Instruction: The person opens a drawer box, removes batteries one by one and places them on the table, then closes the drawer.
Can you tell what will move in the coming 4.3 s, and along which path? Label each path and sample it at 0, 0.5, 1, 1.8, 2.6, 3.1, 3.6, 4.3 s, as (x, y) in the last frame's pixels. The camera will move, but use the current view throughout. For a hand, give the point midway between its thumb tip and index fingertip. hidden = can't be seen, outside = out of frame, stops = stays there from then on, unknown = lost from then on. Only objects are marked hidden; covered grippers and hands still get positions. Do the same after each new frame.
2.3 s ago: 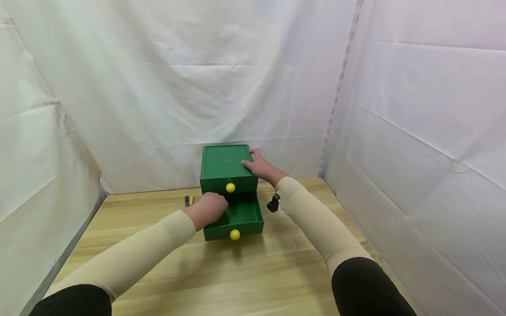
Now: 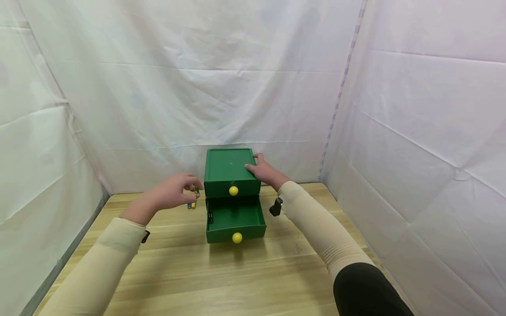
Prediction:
green and gold battery: (196, 190) (185, 187) (178, 185) (174, 182) (177, 189) (180, 196) (180, 198) (183, 201)
left hand: (199, 196) (187, 191) (180, 188) (175, 184) (178, 191) (182, 199) (182, 200) (183, 206)

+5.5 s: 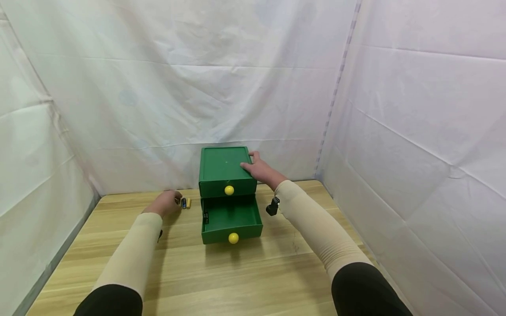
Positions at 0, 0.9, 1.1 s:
left hand: (179, 204) (178, 181) (181, 179)

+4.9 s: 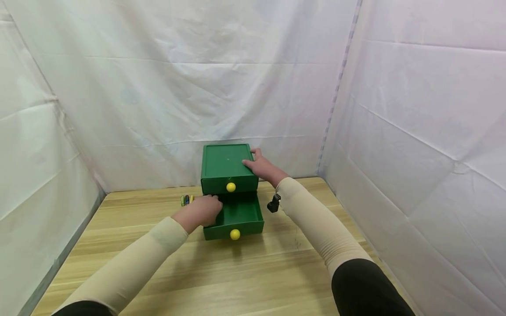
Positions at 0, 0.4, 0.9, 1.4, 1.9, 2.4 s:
black battery: hidden hidden (214, 211) (210, 206) (206, 199) hidden
left hand: (213, 217) (214, 221) (212, 217) (211, 212) (208, 204) unknown

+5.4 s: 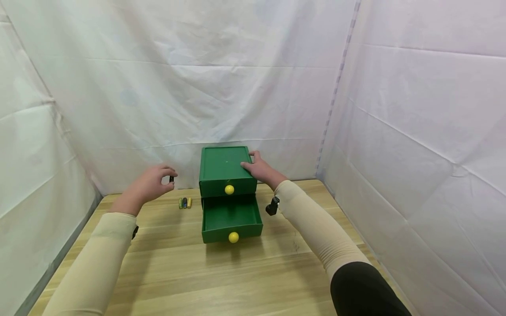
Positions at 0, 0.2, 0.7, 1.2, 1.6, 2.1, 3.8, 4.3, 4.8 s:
black battery: (172, 179) (169, 179) (167, 180) (167, 181) (166, 181) (165, 185) (177, 202) stops
left hand: (174, 181) (172, 181) (170, 181) (169, 183) (167, 182) (166, 186) (165, 199) unknown

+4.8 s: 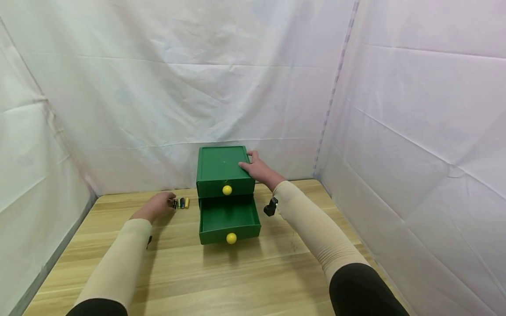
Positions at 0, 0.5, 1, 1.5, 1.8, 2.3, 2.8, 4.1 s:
left hand: (173, 203) (173, 187) (185, 181) (215, 203) (232, 230) (241, 247) (235, 243) (233, 231)

